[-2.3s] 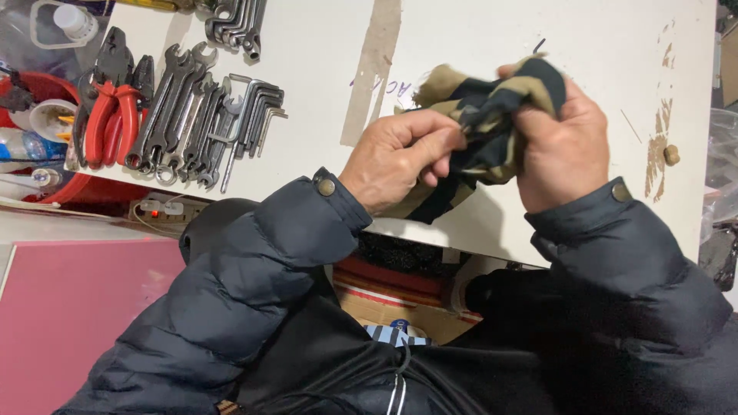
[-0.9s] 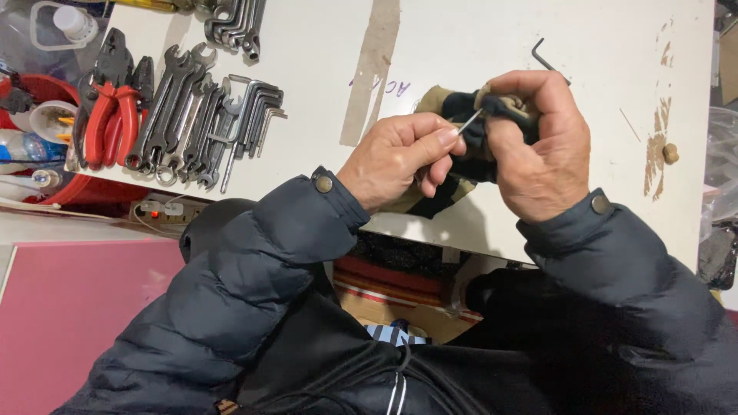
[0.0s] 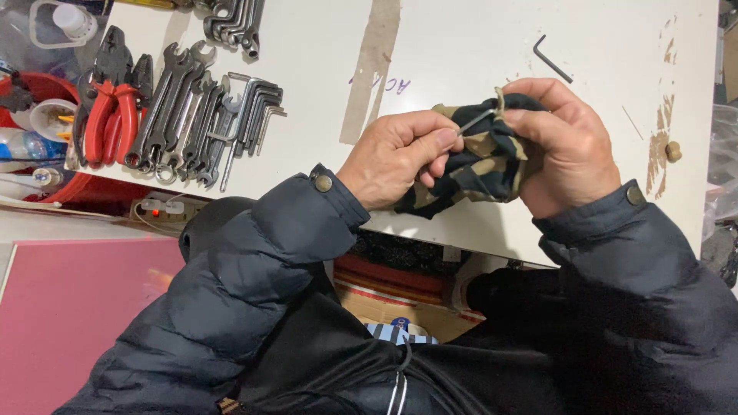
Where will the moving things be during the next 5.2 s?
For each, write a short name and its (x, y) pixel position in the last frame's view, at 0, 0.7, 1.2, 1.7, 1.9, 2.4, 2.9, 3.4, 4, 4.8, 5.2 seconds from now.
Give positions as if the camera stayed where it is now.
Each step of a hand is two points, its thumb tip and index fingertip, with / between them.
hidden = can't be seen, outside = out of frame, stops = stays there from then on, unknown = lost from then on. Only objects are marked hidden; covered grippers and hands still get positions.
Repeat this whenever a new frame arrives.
black and tan striped cloth: (477, 159) (476, 148) (483, 154) (480, 151) (465, 170) (470, 166) (452, 178) (448, 185) (450, 182) (446, 183) (445, 186)
silver hex key: (475, 121) (465, 128) (471, 140) (477, 118) (471, 117) (471, 125) (462, 132) (452, 173) hidden hidden hidden
left hand: (451, 132)/(462, 150) (454, 140)/(462, 146) (457, 149)/(464, 154) (455, 139)/(463, 145) (454, 134)/(456, 146) (461, 147)/(464, 150) (452, 129)/(460, 117) (457, 136)/(455, 133) (450, 142)/(446, 154) (447, 150)/(440, 164) (444, 155)/(438, 164)
right hand: (509, 116)/(507, 89) (488, 113)/(481, 98) (494, 116)/(490, 101) (510, 96)/(499, 88) (470, 124)/(468, 114) (475, 125)/(490, 94) (460, 153)/(471, 108) (458, 157)/(468, 118) (463, 161)/(471, 120) (460, 167)/(463, 127) (453, 166)/(457, 134)

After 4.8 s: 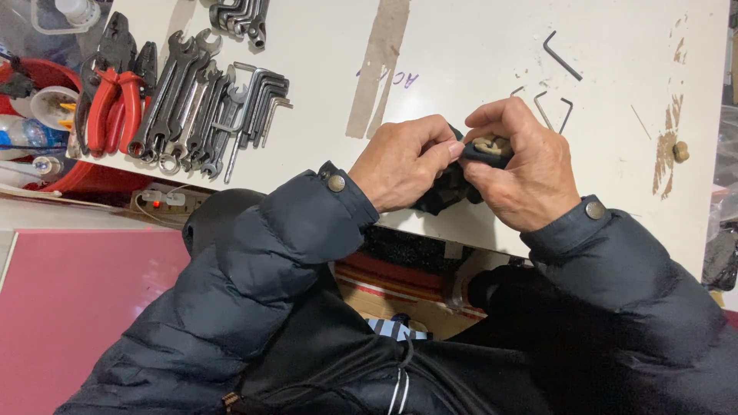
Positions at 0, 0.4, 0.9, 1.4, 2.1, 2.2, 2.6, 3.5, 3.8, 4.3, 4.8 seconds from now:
black and tan striped cloth: (454, 179) (453, 182) (452, 186) (453, 186) (454, 176) (454, 176) (457, 175) (457, 145) (456, 148) (461, 175) (453, 174)
left hand: (457, 146)/(449, 160) (453, 150)/(447, 160) (452, 155)/(444, 164) (451, 156)/(444, 164) (450, 158)/(441, 166) (449, 159)/(440, 167) (449, 163)/(440, 171) (443, 174)/(435, 178) (444, 165)/(433, 174) (441, 136)/(443, 146) (440, 127)/(443, 139)
right hand: (470, 163)/(474, 122) (462, 162)/(467, 130) (462, 169)/(458, 150) (453, 168)/(453, 150) (450, 170)/(449, 155) (450, 169)/(449, 155) (447, 176)/(447, 160) (444, 188)/(440, 169) (447, 186)/(439, 160) (471, 153)/(468, 136) (461, 178)/(459, 169)

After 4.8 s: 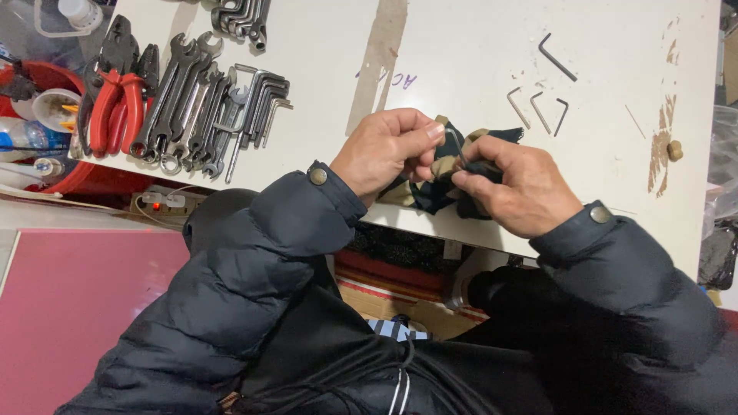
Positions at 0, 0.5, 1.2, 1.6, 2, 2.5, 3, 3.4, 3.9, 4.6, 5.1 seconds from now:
black and tan striped cloth: (452, 173) (456, 159) (455, 167) (460, 168) (457, 166) (468, 170) (463, 165) (478, 168) (474, 175) (461, 174) (463, 161)
silver hex key: (455, 138) (448, 146) (456, 134) (461, 127) (463, 125) (465, 124) (455, 126) (474, 112) (463, 122) (447, 123) (436, 133)
left hand: (439, 127)/(441, 139) (445, 137)/(440, 150) (450, 142)/(446, 160) (445, 125)/(445, 142) (448, 146)/(441, 166) (445, 124)/(453, 123) (444, 131)/(447, 149) (458, 143)/(465, 112) (455, 131)/(467, 110) (435, 108)/(443, 114) (428, 102)/(431, 105)
right hand: (460, 177)/(458, 168) (457, 167)/(456, 121) (472, 163)/(462, 129) (474, 154)/(475, 131) (474, 165)/(462, 134) (484, 150)/(487, 120) (490, 158)/(480, 129) (486, 139)/(496, 111) (479, 150)/(486, 121) (464, 161)/(469, 135) (487, 153)/(484, 129)

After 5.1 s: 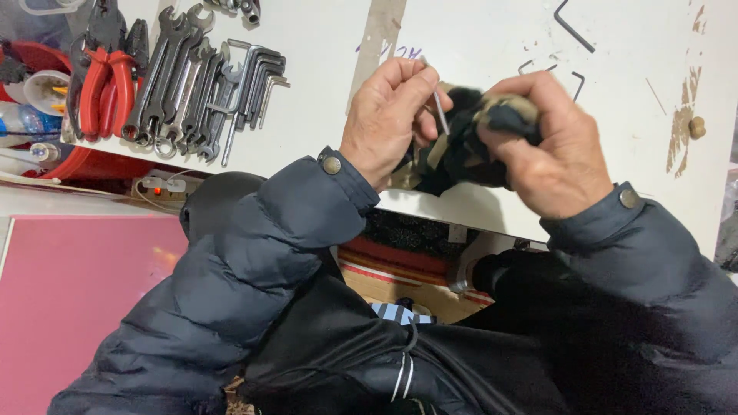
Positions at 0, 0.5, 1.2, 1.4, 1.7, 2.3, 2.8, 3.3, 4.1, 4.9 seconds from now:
black and tan striped cloth: (468, 141) (479, 130) (479, 116) (477, 122) (478, 127) (474, 132) (446, 143) (462, 149) stops
silver hex key: (439, 110) (472, 103) (330, 59) (290, 79) (275, 79) (271, 80) hidden hidden hidden hidden
small thin hex key: (522, 67) (522, 67) (522, 67) (522, 67) (522, 67) (522, 67) (522, 67) (522, 67) (522, 67) (526, 43)
left hand: (431, 76)/(435, 79) (463, 116)/(461, 116) (318, 76)/(324, 83) (272, 91)/(275, 105) (255, 94)/(257, 105) (248, 97)/(242, 92) (280, 57)/(289, 51) (335, 66)/(312, 91) (355, 72)/(321, 107) (413, 75)/(406, 77)
right hand: (494, 131)/(492, 104) (492, 113)/(499, 90) (543, 85)/(556, 60) (535, 96)/(544, 75) (536, 102)/(539, 80) (543, 114)/(543, 88) (484, 170)/(492, 130) (605, 67)/(599, 70) (550, 90)/(553, 86) (533, 74)/(539, 76)

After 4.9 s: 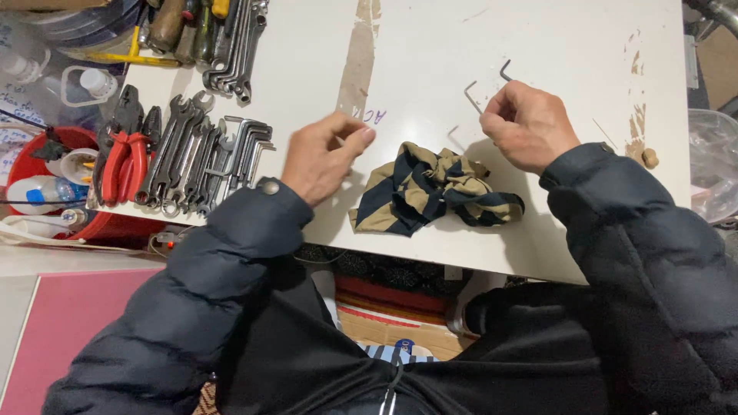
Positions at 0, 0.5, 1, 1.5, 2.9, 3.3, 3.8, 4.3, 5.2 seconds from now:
black and tan striped cloth: (432, 190) (432, 190) (415, 200) (435, 173) (441, 173) (447, 163) (452, 167) (438, 165) (438, 172)
small thin hex key: (472, 99) (389, 122) (410, 130) hidden hidden (431, 136) (444, 143) (434, 105) (433, 112)
left hand: (370, 134)/(366, 136) (400, 129)/(411, 128) (404, 145)/(417, 138) (411, 158)/(424, 162) (419, 160)/(429, 154) (417, 152)/(427, 145) (419, 158)/(431, 153) (411, 145)/(416, 151) (414, 151)/(418, 147)
right hand: (482, 124)/(488, 124) (412, 146)/(419, 145) (429, 197)/(428, 188) (441, 145)/(436, 131) (436, 136)/(442, 125) (459, 121)/(465, 110) (459, 118)/(466, 110) (447, 126)/(460, 114) (442, 121)/(454, 118)

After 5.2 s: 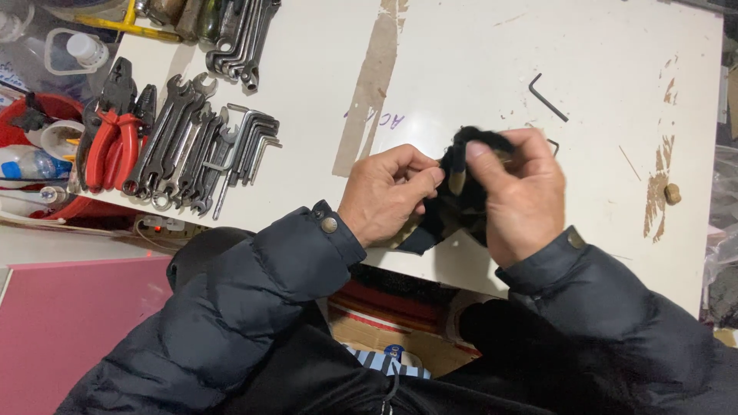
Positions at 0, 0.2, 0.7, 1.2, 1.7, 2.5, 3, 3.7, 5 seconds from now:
small thin hex key: (462, 133) (461, 134) (450, 143) (453, 165) (452, 162) (448, 165) (446, 167) (442, 153) (435, 147)
right hand: (470, 145)/(483, 143) (454, 158)/(458, 159) (472, 151)/(463, 160) (463, 153)/(460, 160) (458, 144)/(454, 149) (446, 159)/(445, 161) (455, 156)/(454, 157) (485, 134)/(486, 137) (461, 156)/(466, 146)

